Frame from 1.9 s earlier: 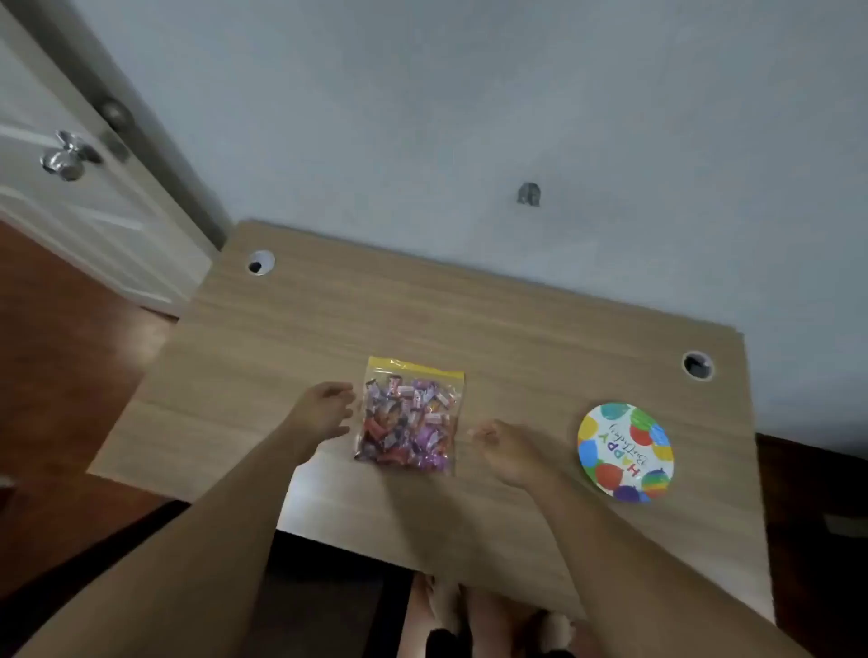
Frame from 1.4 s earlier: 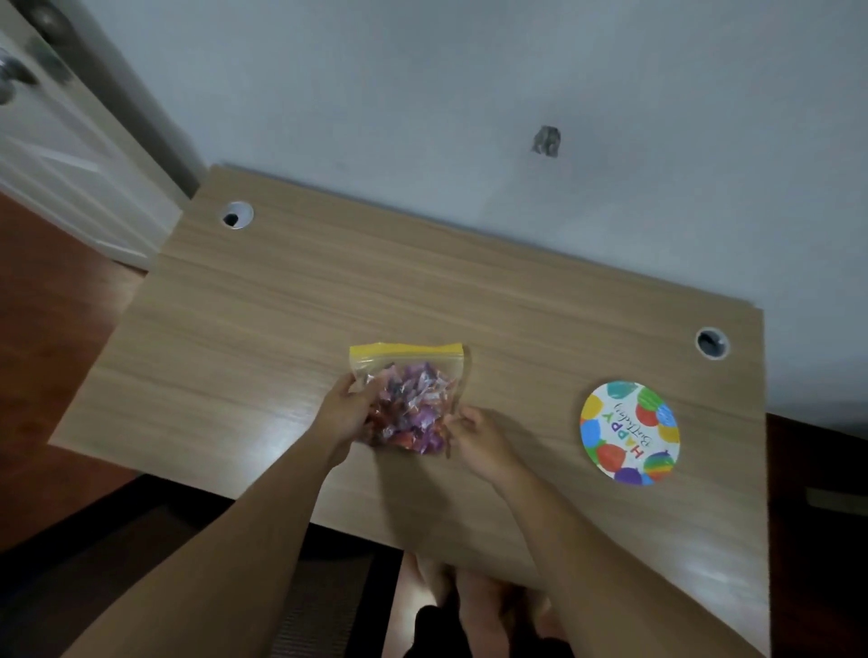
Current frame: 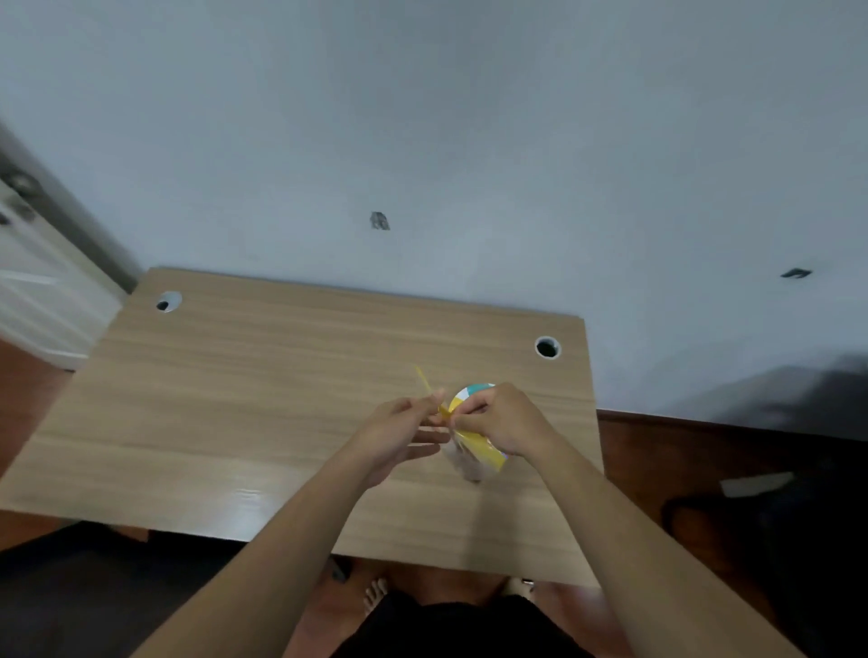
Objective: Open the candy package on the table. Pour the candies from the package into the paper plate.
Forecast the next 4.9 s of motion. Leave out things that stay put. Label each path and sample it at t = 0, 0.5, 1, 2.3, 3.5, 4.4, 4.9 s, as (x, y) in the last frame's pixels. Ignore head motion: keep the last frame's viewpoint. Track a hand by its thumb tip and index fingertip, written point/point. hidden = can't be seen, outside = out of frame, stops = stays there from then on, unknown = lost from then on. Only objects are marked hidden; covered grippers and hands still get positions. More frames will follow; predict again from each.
clear zip bag with yellow seal: (468, 441) (487, 419) (488, 430) (485, 423) (499, 421) (489, 463) (493, 461)
left hand: (443, 393)/(446, 417) (474, 396)/(478, 403) (485, 410)/(487, 417) (426, 427)/(432, 437) (490, 415)/(490, 442) (486, 449)/(482, 459) (492, 449)/(489, 459)
right hand: (456, 423)/(456, 423) (485, 413)/(487, 419) (492, 422)/(492, 430) (531, 391)/(535, 394) (550, 397)/(511, 412) (508, 455)/(504, 464) (515, 456)/(512, 465)

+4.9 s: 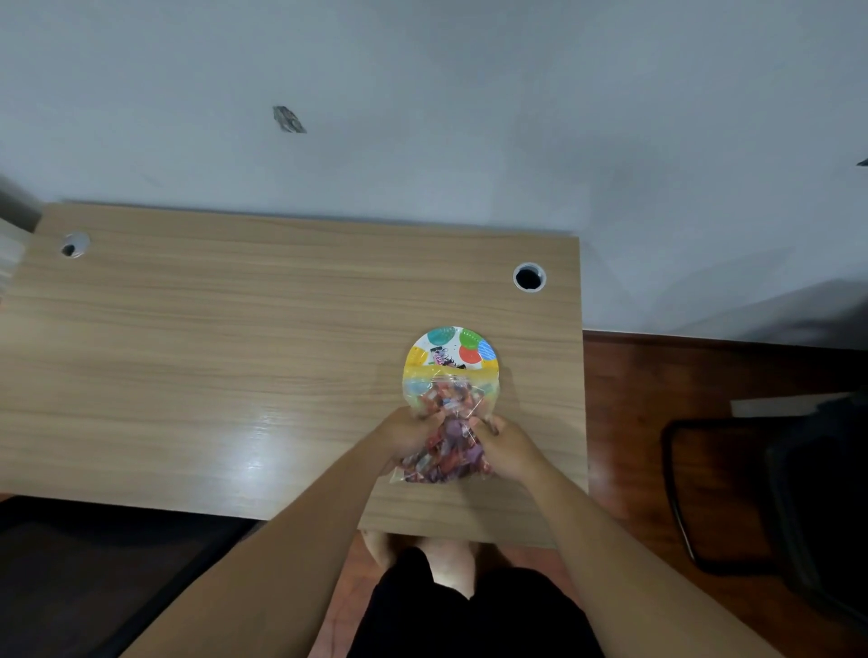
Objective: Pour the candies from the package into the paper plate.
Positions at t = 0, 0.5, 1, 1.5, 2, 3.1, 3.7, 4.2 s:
clear zip bag with yellow seal: (448, 425) (450, 428) (453, 429) (455, 433) (456, 437) (455, 440) stops
left hand: (445, 412)/(445, 420) (447, 410)/(444, 417) (446, 416)/(445, 431) (454, 444)/(454, 435) (447, 449)/(447, 443) (448, 434)/(449, 434) (435, 462)/(442, 438) (444, 456)/(440, 453)
right hand: (473, 419)/(469, 430) (475, 422)/(483, 440) (479, 424)/(480, 442) (469, 431)/(469, 428) (471, 449)/(476, 448) (467, 438)/(473, 452) (479, 441)/(481, 453) (475, 442)/(474, 446)

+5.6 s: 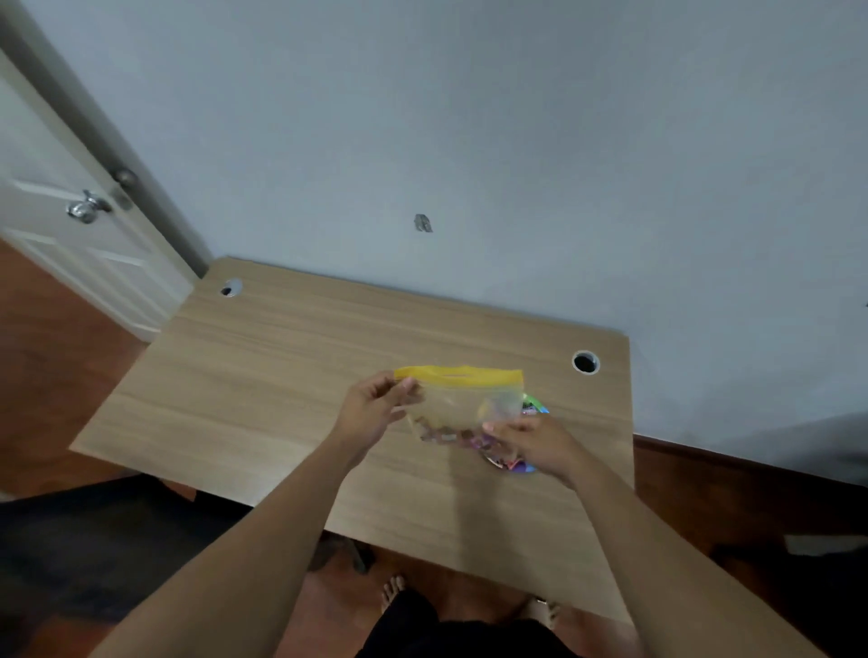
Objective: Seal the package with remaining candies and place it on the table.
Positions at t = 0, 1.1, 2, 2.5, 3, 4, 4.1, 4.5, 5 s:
clear zip bag with yellow seal: (461, 407) (338, 366) (329, 370) (312, 350) (308, 360) (346, 440) (349, 439) (349, 432) (343, 409)
left hand: (410, 384)/(417, 387) (288, 328)/(284, 341) (259, 327)/(264, 332) (213, 306)/(216, 313) (201, 321)/(206, 332) (266, 407)/(261, 412) (270, 405)/(266, 414) (264, 397)/(272, 403) (327, 414)/(334, 408)
right hand: (485, 429)/(482, 438) (290, 351)/(309, 339) (256, 339)/(288, 346) (292, 347)/(316, 353) (303, 368)/(336, 379) (368, 441)/(372, 449) (373, 441)/(375, 449) (379, 431)/(378, 423) (447, 438)/(447, 426)

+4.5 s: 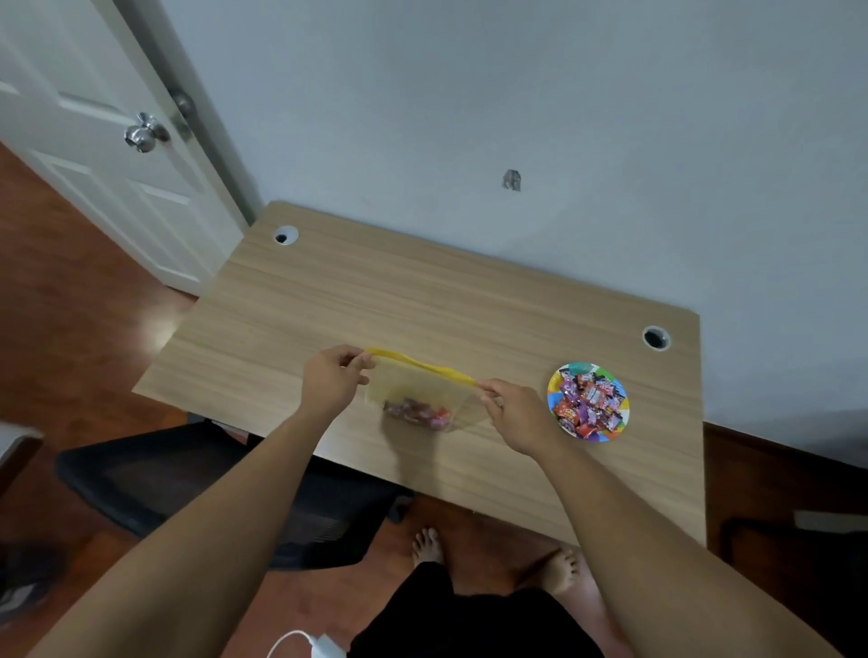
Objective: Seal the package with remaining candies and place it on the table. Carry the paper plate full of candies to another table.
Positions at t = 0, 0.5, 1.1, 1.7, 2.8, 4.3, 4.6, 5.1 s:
clear zip bag with yellow seal: (422, 393) (416, 373) (416, 373) (416, 373) (416, 373) (416, 373) (416, 373) hidden
colorful birthday paper plate: (589, 402) (589, 402) (589, 402) (591, 400) (604, 397) outside outside outside
left hand: (366, 355)/(371, 361) (427, 376)/(428, 370) (526, 388)/(532, 386) (555, 389)/(548, 386) (563, 386)/(564, 385) outside outside outside
right hand: (484, 397)/(477, 388) (552, 408)/(545, 396) (660, 425)/(652, 421) (632, 416)/(628, 420) (647, 415)/(646, 422) outside outside outside

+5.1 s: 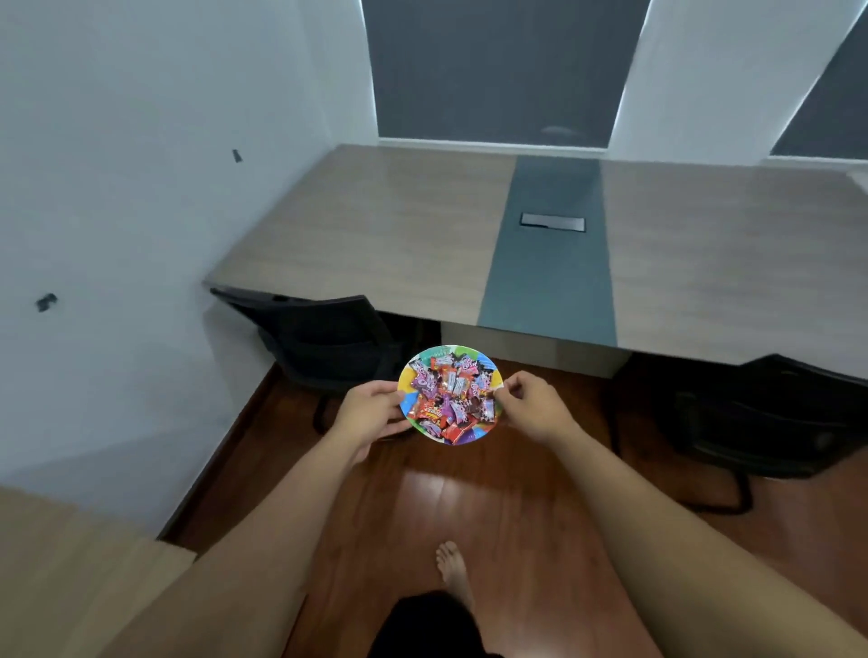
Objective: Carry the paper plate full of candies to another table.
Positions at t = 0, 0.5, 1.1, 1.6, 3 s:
colorful birthday paper plate: (450, 393) (538, 322) (567, 274) (581, 230) (556, 212)
left hand: (403, 394)/(405, 391) (497, 314)/(498, 313) (533, 268)/(533, 270) (552, 227)/(553, 227) (534, 211)/(534, 213)
right hand: (494, 391)/(502, 399) (577, 326)/(582, 336) (603, 276)/(606, 285) (612, 230)/(615, 237) (578, 213)/(579, 215)

